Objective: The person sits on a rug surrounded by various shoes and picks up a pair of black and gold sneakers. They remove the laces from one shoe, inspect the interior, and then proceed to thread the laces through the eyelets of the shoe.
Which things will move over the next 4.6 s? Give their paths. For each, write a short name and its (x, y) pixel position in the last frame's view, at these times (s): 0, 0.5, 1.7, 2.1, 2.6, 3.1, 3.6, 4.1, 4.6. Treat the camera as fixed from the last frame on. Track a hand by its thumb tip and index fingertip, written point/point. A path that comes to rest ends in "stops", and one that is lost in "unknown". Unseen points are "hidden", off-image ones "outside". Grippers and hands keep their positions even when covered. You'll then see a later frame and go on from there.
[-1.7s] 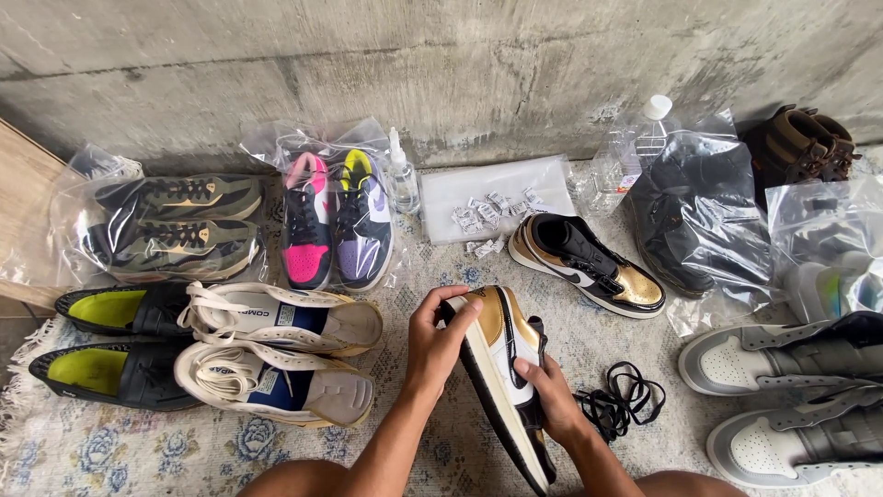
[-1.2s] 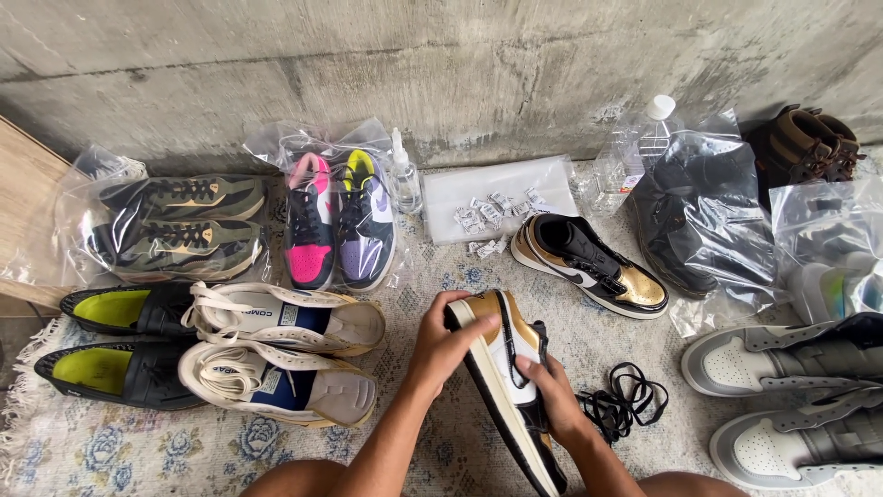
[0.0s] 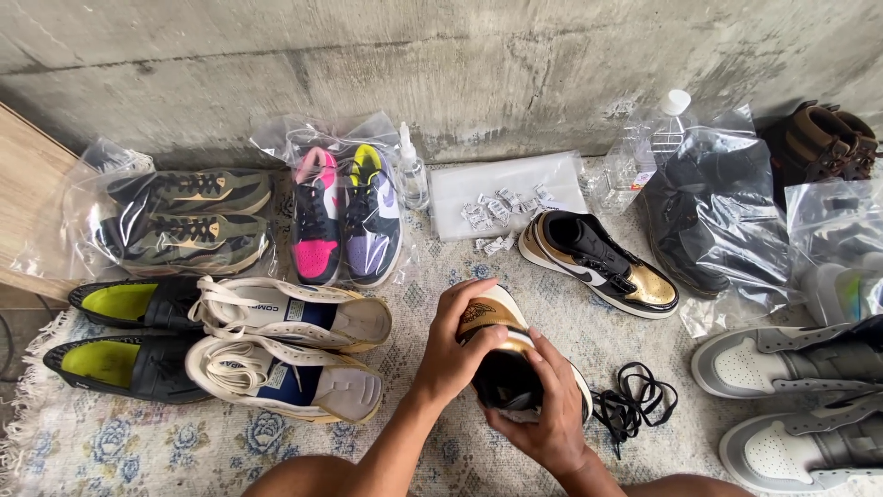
black, gold and white sneaker: (513, 356) (509, 359) (532, 323) (509, 320) (550, 389) (537, 351) (510, 365) (532, 360) (534, 361)
left hand: (502, 336)/(499, 285) (507, 365)/(516, 285) (547, 367)/(531, 289) (514, 339)/(512, 308) (555, 421)/(554, 359) (509, 340)/(485, 296) (536, 350)/(508, 297) (520, 337)/(506, 284) (529, 382)/(521, 292)
right hand: (485, 402)/(528, 353) (532, 397)/(527, 331) (564, 357)/(555, 393) (511, 388)/(530, 320) (632, 347)/(652, 295) (528, 377)/(563, 315) (514, 380)/(533, 322) (580, 359)/(553, 322) (573, 349)/(601, 303)

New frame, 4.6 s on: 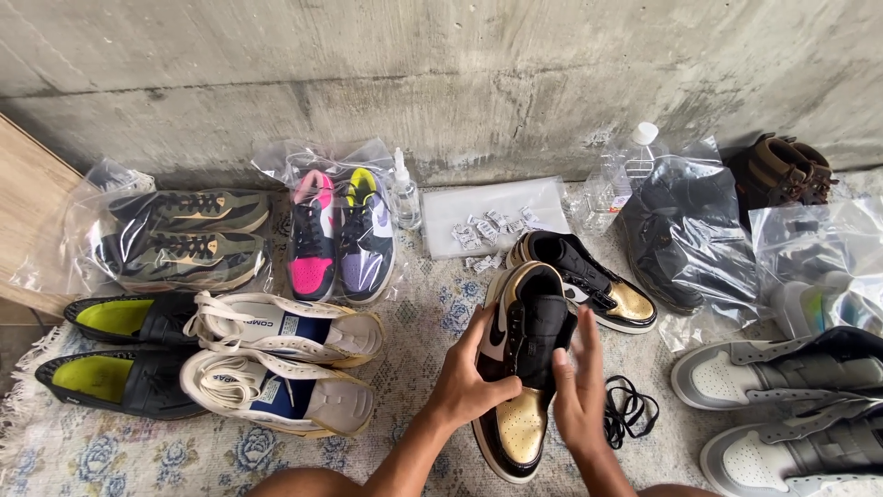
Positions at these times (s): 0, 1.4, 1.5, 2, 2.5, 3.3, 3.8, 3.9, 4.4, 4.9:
black, gold and white sneaker: (521, 366) (517, 368) (515, 376) (488, 354) (491, 343) (480, 336) (453, 324) (461, 323) (499, 319) (496, 341)
left hand: (517, 385)/(508, 301) (494, 370)/(490, 297) (501, 364)/(489, 300) (476, 340)/(454, 298) (495, 351)/(448, 290) (485, 343)/(438, 289) (456, 325)/(402, 287) (469, 330)/(411, 285) (502, 356)/(462, 289) (500, 344)/(449, 293)
right hand: (558, 354)/(584, 311) (529, 433)/(528, 426) (519, 440)/(515, 431) (504, 465)/(496, 446) (504, 410)/(510, 385) (501, 447)/(491, 398) (532, 392)/(534, 389) (537, 385)/(543, 365) (545, 379)/(535, 395) (522, 405)/(550, 339)

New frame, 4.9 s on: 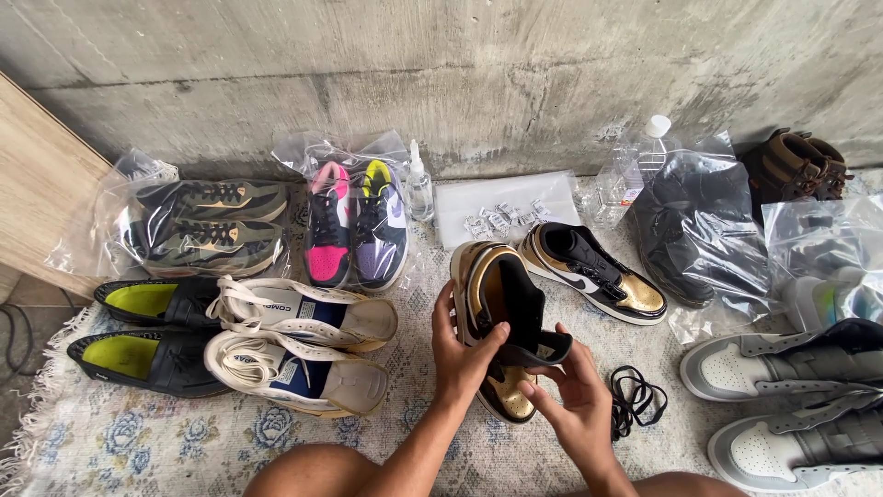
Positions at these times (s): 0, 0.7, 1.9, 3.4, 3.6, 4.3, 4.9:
black, gold and white sneaker: (501, 327) (512, 329) (513, 339) (512, 358) (506, 358) (522, 347) (533, 344)
left hand: (504, 330)/(456, 281) (514, 346)/(468, 288) (519, 337)/(487, 276) (473, 305)/(479, 294) (461, 301)/(467, 298) (490, 308)/(502, 315) (541, 385)/(498, 290)
right hand: (524, 388)/(553, 326) (537, 363)/(574, 331) (512, 391)/(527, 342) (550, 359)/(530, 351) (539, 358)/(523, 392) (543, 362)/(531, 373) (560, 358)/(539, 366)

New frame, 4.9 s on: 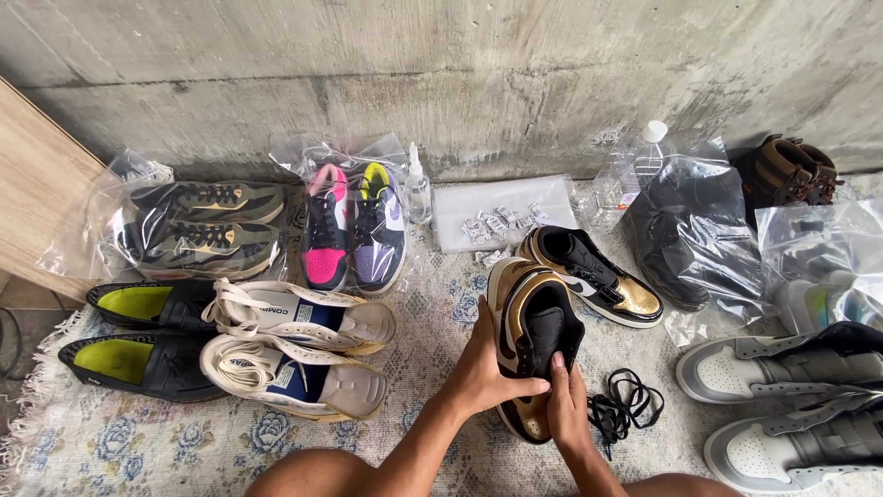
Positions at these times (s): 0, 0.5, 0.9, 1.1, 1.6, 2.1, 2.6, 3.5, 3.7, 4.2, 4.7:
black, gold and white sneaker: (533, 345) (524, 351) (517, 353) (536, 344) (553, 378) (513, 362) (530, 347) (531, 349) (531, 344) (535, 335) (542, 338)
left hand: (541, 386)/(497, 292) (507, 370)/(499, 282) (505, 361)/(500, 294) (543, 375)/(504, 293) (559, 374)/(522, 290) (479, 305)/(490, 308) (537, 382)/(510, 287) (531, 381)/(502, 280) (509, 359)/(499, 276) (521, 372)/(503, 274) (526, 351)/(508, 298)
right hand: (559, 359)/(538, 367) (538, 365)/(523, 364) (526, 369)/(521, 340) (571, 347)/(537, 368) (599, 359)/(557, 352) (505, 390)/(544, 335) (516, 422)/(567, 373) (540, 398)/(554, 327) (549, 374)/(552, 327) (583, 370)/(559, 325) (525, 391)/(602, 321)

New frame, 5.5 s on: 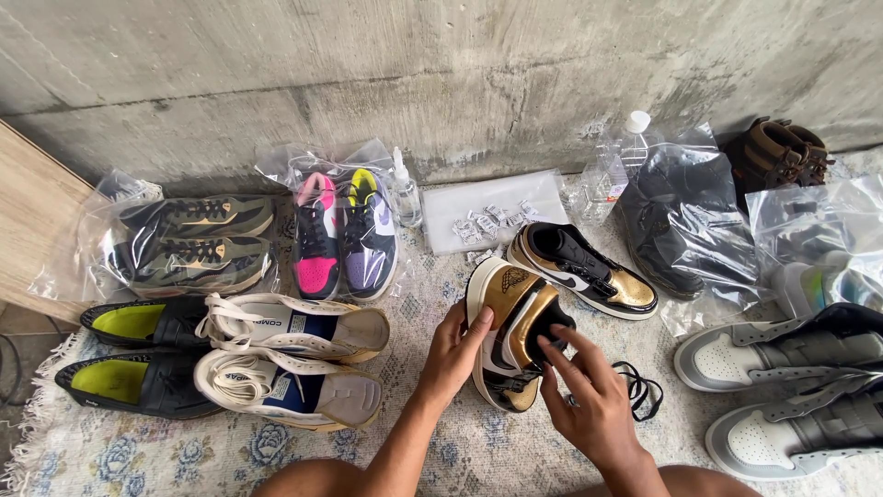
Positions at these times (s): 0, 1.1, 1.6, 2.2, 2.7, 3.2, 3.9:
black, gold and white sneaker: (517, 334) (514, 332) (519, 334) (519, 334) (514, 335) (495, 330) (517, 333)
left hand: (486, 321)/(496, 309) (475, 312)/(489, 321) (479, 315)/(498, 295) (469, 310)/(486, 291) (513, 363)/(492, 284) (495, 332)/(475, 285) (522, 361)/(498, 288)
right hand: (552, 369)/(546, 336) (548, 385)/(560, 376) (549, 386)/(557, 376) (540, 384)/(550, 372) (536, 394)/(543, 383) (531, 379)/(552, 322) (526, 403)/(535, 339)

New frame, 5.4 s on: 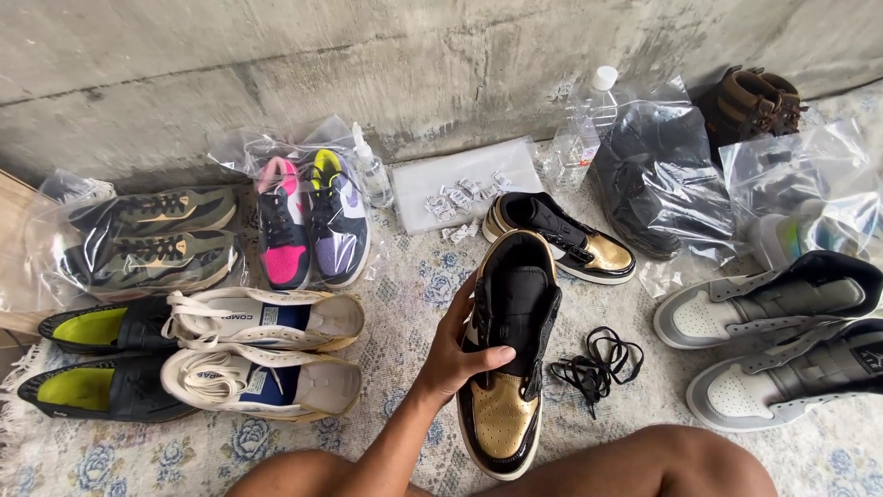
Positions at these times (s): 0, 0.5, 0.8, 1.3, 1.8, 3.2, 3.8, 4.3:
black, gold and white sneaker: (509, 352) (515, 355) (514, 355) (501, 332) (500, 341) (489, 306) (471, 301) (497, 321)
left hand: (520, 355)/(487, 265) (528, 359)/(498, 266) (524, 359)/(493, 264) (501, 351)/(469, 257) (466, 298)/(441, 268) (474, 302)/(483, 321) (419, 285)/(429, 251) (471, 304)/(418, 234)

